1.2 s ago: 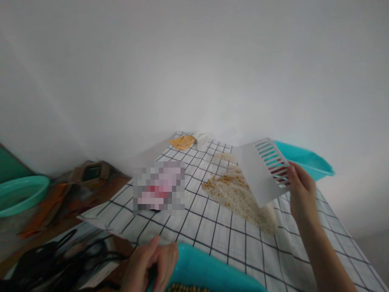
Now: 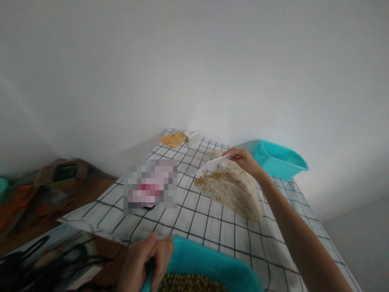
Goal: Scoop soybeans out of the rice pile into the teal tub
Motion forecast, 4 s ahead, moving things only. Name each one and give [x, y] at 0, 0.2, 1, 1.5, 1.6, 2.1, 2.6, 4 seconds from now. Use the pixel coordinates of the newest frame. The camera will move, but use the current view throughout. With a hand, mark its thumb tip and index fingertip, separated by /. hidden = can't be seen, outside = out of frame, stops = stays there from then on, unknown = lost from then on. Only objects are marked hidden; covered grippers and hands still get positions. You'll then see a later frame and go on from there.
white slotted plastic scraper: [213, 165] [213, 171] [223, 173] [270, 162] [267, 178] [274, 213] [272, 224] [268, 212]
teal tub of soybeans: [201, 271] [201, 270] [202, 283] [216, 290] outside outside outside outside
left hand: [154, 232]/outside [157, 229]/outside [159, 229]/[157, 286] [178, 229]/outside [186, 234]/outside [203, 246]/outside [198, 248]/outside [174, 235]/outside
right hand: [226, 157]/[222, 160] [227, 162]/[222, 165] [240, 161]/[236, 166] [287, 177]/[285, 172] [290, 188]/[286, 185] [298, 206]/[286, 203] [294, 213]/[281, 212] [286, 202]/[280, 202]

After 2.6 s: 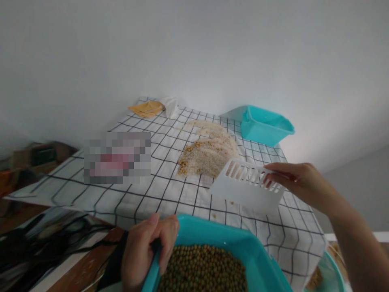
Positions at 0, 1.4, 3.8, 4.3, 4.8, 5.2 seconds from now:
white slotted plastic scraper: [247, 186] [244, 175] [207, 165] [205, 166] [204, 169] [202, 170]
teal tub of soybeans: [210, 257] [190, 254] [163, 239] [165, 244] [163, 244] [165, 247]
left hand: [158, 213]/[165, 271] [135, 204]/[134, 257] [114, 192]/[109, 243] [103, 202]/[102, 256] [105, 199]/[100, 258] [99, 203]/[99, 253]
right hand: [269, 174]/[258, 175] [261, 164]/[257, 165] [219, 150]/[217, 149] [218, 152]/[216, 150] [217, 155]/[214, 153] [216, 154]/[213, 153]

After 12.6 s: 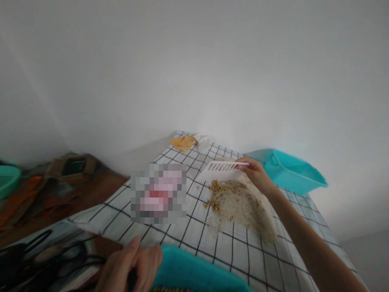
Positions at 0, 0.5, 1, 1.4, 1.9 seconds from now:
white slotted plastic scraper: [222, 170] [216, 187] [223, 201] [224, 178] [237, 209]
teal tub of soybeans: hidden hidden [190, 287] outside outside
right hand: [236, 167]/[235, 166] [234, 176]/[232, 177] [234, 185]/[232, 187] [244, 172]/[240, 172] [254, 195]/[251, 195]

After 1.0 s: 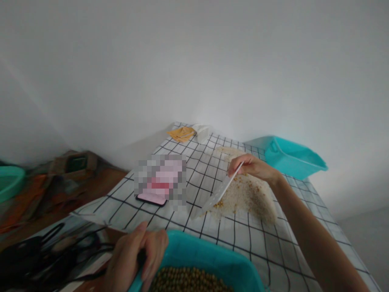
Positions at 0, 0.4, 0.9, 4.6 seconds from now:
white slotted plastic scraper: [224, 188] [224, 166] [237, 195] [242, 206]
teal tub of soybeans: [196, 266] [194, 273] [195, 271] [191, 288]
left hand: [148, 219]/[142, 281] [153, 216]/[146, 268] [154, 214]/[147, 271] [153, 216]/[138, 277]
right hand: [234, 172]/[232, 174] [244, 159]/[240, 159] [254, 181]/[251, 181] [253, 188]/[253, 187]

